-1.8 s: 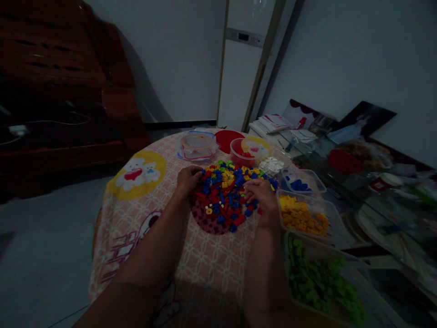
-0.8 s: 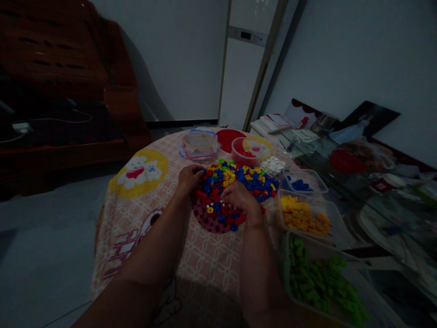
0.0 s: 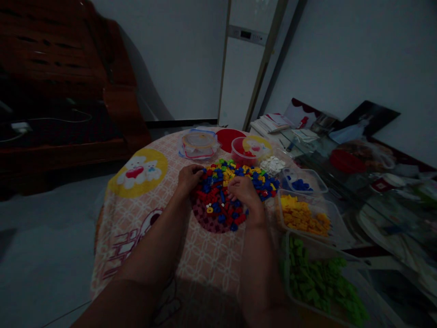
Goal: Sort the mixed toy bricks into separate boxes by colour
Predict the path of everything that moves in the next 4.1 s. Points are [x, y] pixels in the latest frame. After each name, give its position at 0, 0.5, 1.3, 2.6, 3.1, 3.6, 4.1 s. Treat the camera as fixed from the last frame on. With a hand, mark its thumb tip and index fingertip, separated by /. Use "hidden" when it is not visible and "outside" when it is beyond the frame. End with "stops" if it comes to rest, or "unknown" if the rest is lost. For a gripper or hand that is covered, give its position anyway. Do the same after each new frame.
small white brick: [223, 205] [223, 205] hidden [230, 192] [256, 178] hidden hidden
right hand: [228, 190]/[228, 190] [256, 176]/[259, 171] [213, 198]/[211, 197] [228, 198]/[226, 198] [256, 176]/[256, 172] [258, 172]/[256, 169] [213, 202]/[210, 205]

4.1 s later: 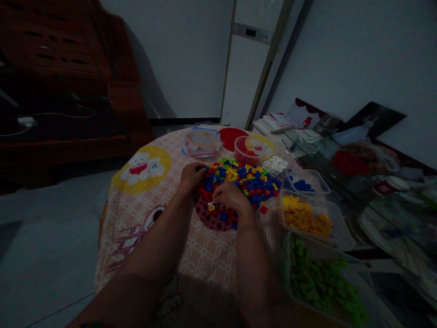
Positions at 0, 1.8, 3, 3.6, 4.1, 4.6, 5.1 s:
yellow ring-shaped brick: [212, 207] [212, 207] [212, 207] [212, 207] [212, 207] [212, 207] [241, 195]
small white brick: [209, 204] [209, 204] hidden [245, 185] hidden hidden hidden
small white brick: [212, 202] [243, 176] hidden hidden hidden hidden hidden
right hand: [216, 200]/[212, 203] [244, 175]/[242, 174] [210, 201]/[208, 200] [249, 180]/[248, 178] [258, 171]/[258, 169] [212, 207]/[209, 208] [213, 203]/[210, 202]

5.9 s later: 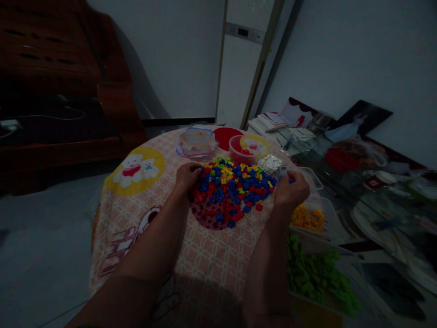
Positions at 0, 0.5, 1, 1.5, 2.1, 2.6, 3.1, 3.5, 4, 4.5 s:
small yellow brick: hidden hidden hidden hidden hidden [218, 191] [229, 185] [283, 179] hidden hidden
right hand: [286, 178]/[285, 172] [232, 178]/[227, 178] [224, 187]/[222, 180] [223, 184]/[223, 186] [244, 179]/[243, 181] [220, 194]/[218, 193] [228, 183]/[228, 185] [280, 183]/[278, 176] [248, 185]/[242, 185] [243, 189]/[240, 186]

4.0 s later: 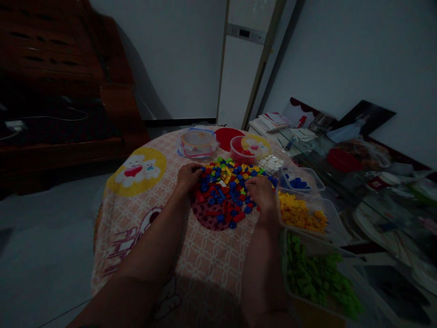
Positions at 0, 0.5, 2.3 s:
right hand: [249, 185]/[243, 185] [244, 190]/[242, 187] [235, 189]/[227, 188]

